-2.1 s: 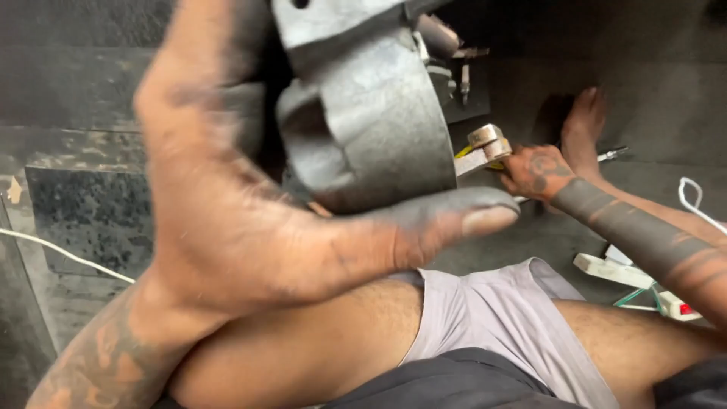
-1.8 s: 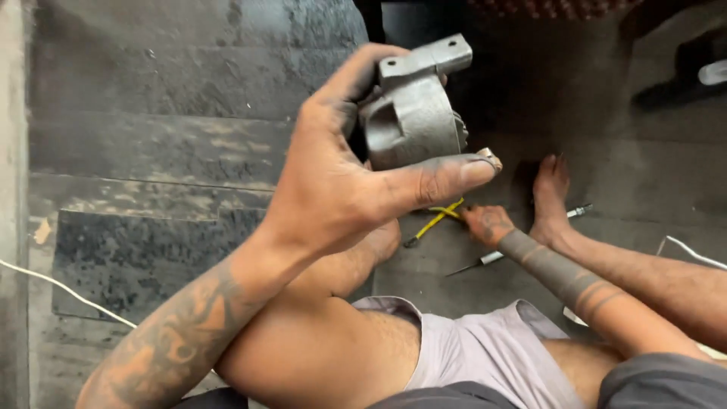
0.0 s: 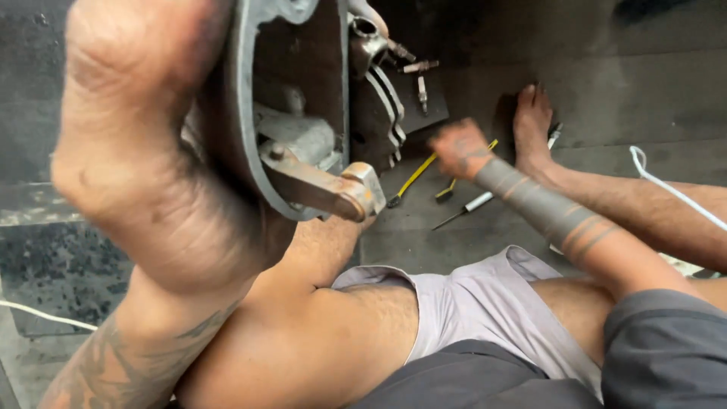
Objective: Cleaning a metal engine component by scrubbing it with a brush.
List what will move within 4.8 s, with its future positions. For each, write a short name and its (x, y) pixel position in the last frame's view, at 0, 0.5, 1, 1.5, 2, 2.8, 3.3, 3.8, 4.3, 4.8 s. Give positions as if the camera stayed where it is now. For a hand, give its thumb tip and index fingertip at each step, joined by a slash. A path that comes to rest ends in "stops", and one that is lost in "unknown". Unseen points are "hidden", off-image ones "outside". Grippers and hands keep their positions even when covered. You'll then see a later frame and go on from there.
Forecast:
yellow brush with pale bristles: (421, 169) (526, 80) hidden hidden hidden hidden hidden hidden hidden hidden
right hand: (443, 166)/(441, 160) (524, 73)/(536, 71) unknown

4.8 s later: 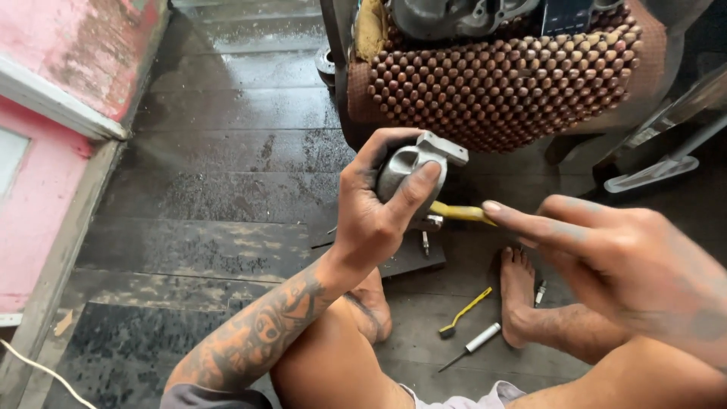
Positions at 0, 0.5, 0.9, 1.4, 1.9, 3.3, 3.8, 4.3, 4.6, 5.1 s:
gray metal engine cover: (415, 174) (414, 171) (411, 175) (379, 171) (389, 185) (409, 202) (411, 201) (409, 203) (409, 199) (403, 195)
yellow brush with pale bristles: (473, 212) (474, 210) (484, 220) (523, 215) (490, 233) (495, 239) (502, 244) (505, 247) (499, 243) (472, 239)
left hand: (435, 166)/(427, 147) (431, 164)/(424, 144) (431, 167)/(423, 146) (389, 157)/(384, 136) (396, 185)/(395, 148) (427, 206)/(421, 162) (429, 207)/(423, 163) (428, 211)/(421, 163) (425, 208)/(422, 161) (421, 197)/(415, 157)
right hand: (547, 254)/(494, 204) (570, 249)/(497, 208) (571, 247)/(505, 210) (605, 238)/(552, 200) (583, 264)/(512, 223) (592, 266)/(515, 230) (558, 286)/(521, 222) (539, 268)/(541, 200) (554, 271)/(524, 215) (535, 260)/(487, 224)

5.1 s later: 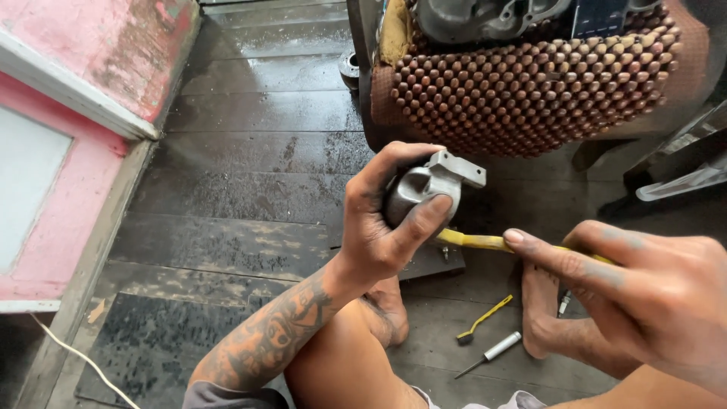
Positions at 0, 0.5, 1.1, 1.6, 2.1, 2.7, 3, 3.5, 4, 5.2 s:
gray metal engine cover: (427, 195) (437, 194) (434, 186) (419, 174) (416, 179) (425, 182) (426, 176) (432, 180) (419, 171) (435, 176)
yellow brush with pale bristles: (495, 242) (494, 231) (483, 222) (469, 212) (488, 232) (481, 219) (477, 209) (496, 222) (485, 218) (488, 209)
left hand: (446, 198)/(440, 158) (450, 200)/(449, 161) (452, 184)/(448, 149) (432, 167)/(429, 145) (429, 165)/(425, 141) (437, 168)/(433, 146) (440, 165)/(438, 144) (449, 165)/(446, 148) (434, 159)/(431, 142) (446, 159)/(446, 145)
right hand: (560, 266)/(512, 227) (545, 266)/(505, 221) (566, 260)/(500, 215) (552, 247)/(489, 210) (574, 249)/(514, 212) (570, 245)/(500, 207) (567, 243)/(498, 205) (572, 249)/(510, 208) (568, 265)/(503, 204) (577, 242)/(514, 206)

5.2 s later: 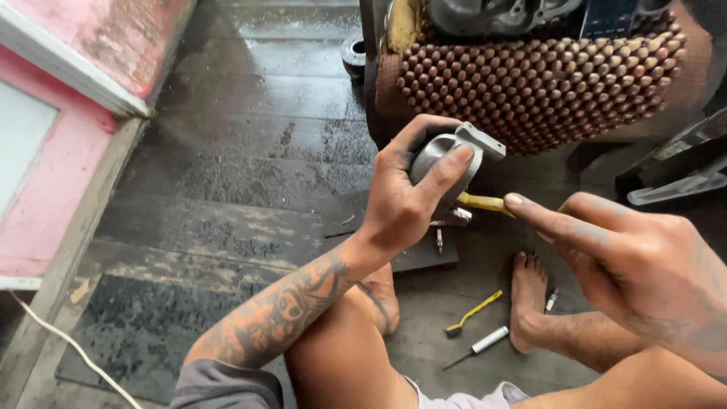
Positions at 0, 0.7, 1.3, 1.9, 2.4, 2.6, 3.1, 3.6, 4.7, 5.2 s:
gray metal engine cover: (448, 168) (442, 168) (417, 163) (423, 179) (458, 199) (456, 199) (462, 208) (459, 212) (454, 207) (453, 225)
yellow brush with pale bristles: (495, 204) (499, 213) (503, 206) (545, 195) (532, 199) (561, 185) (542, 197) (522, 221) (519, 210) (517, 239)
left hand: (461, 151)/(459, 138) (458, 155)/(455, 137) (426, 146)/(426, 126) (428, 154)/(433, 143) (457, 148)/(462, 171) (457, 147)/(460, 171) (466, 159)/(480, 184) (466, 159)/(477, 193) (456, 156)/(460, 186) (471, 177)/(463, 202)
right hand: (582, 239)/(522, 202) (570, 263)/(521, 202) (557, 250)/(526, 196) (593, 197)/(574, 178) (559, 195)/(564, 179) (578, 187)/(580, 171) (552, 207)/(551, 196) (540, 217)/(537, 208) (542, 206)/(541, 195) (537, 234)/(538, 224)

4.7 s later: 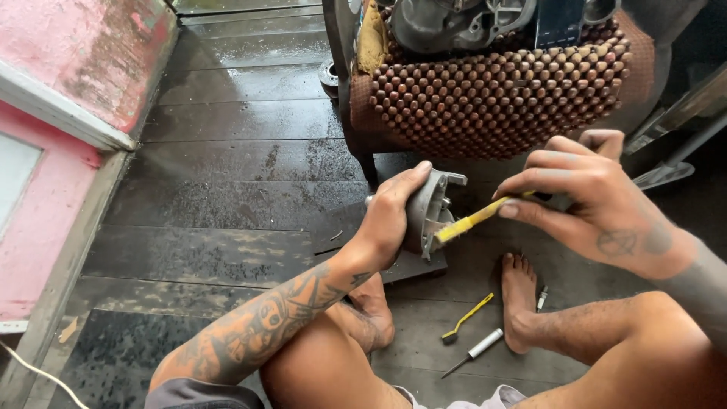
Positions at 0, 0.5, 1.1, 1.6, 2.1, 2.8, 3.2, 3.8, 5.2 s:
gray metal engine cover: (427, 214) (428, 232) (433, 235) (437, 228) (435, 227) (428, 223) (431, 226) (436, 232) (437, 234)
yellow brush with pale bristles: (486, 212) (486, 240) (474, 257) (484, 241) (479, 239) (503, 204) (484, 242) (486, 238) (478, 250)
left hand: (425, 165)/(430, 193) (440, 184)/(435, 209) (448, 191)/(435, 215) (446, 182)/(441, 208) (441, 182)/(439, 207) (436, 178)/(435, 203) (441, 181)/(438, 206) (446, 187)/(439, 212) (444, 186)/(443, 214)
right hand: (505, 206)/(504, 197) (503, 234)/(505, 224) (491, 245)/(494, 235) (492, 242)/(497, 231) (497, 234)/(507, 222) (509, 220)/(520, 205) (500, 237)/(510, 220) (502, 234)/(516, 219) (492, 246)/(505, 232)

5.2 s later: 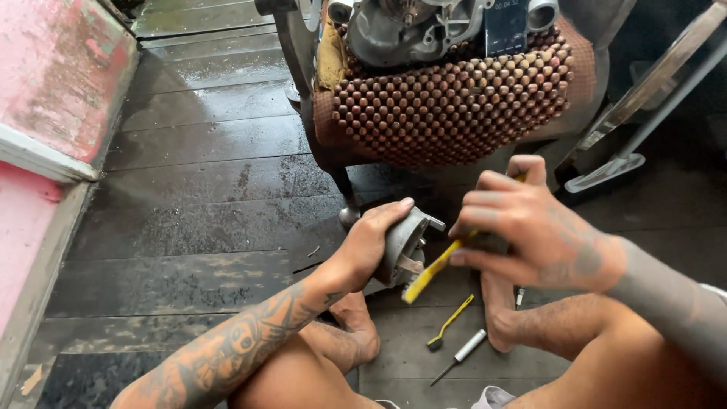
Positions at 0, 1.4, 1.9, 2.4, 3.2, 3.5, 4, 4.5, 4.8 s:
gray metal engine cover: (404, 247) (407, 247) (418, 243) (412, 235) (409, 233) (412, 239) (409, 242) (403, 233) (401, 238)
yellow brush with pale bristles: (442, 260) (464, 223) (446, 211) (459, 195) (470, 207) (477, 206) (482, 199) (482, 179) (484, 173)
left hand: (407, 198)/(409, 225) (407, 197)/(421, 222) (411, 191)/(434, 216) (403, 186)/(420, 204) (402, 187)/(426, 210) (418, 197)/(416, 219) (411, 194)/(432, 218) (396, 194)/(423, 204) (391, 215)/(399, 188)
right hand: (454, 255)/(466, 240) (474, 219)/(496, 202) (448, 207)/(462, 205) (473, 193)/(489, 189) (490, 196)/(504, 186) (498, 198)/(504, 190) (493, 197)/(507, 188) (492, 188)/(505, 179) (489, 186)/(504, 180)

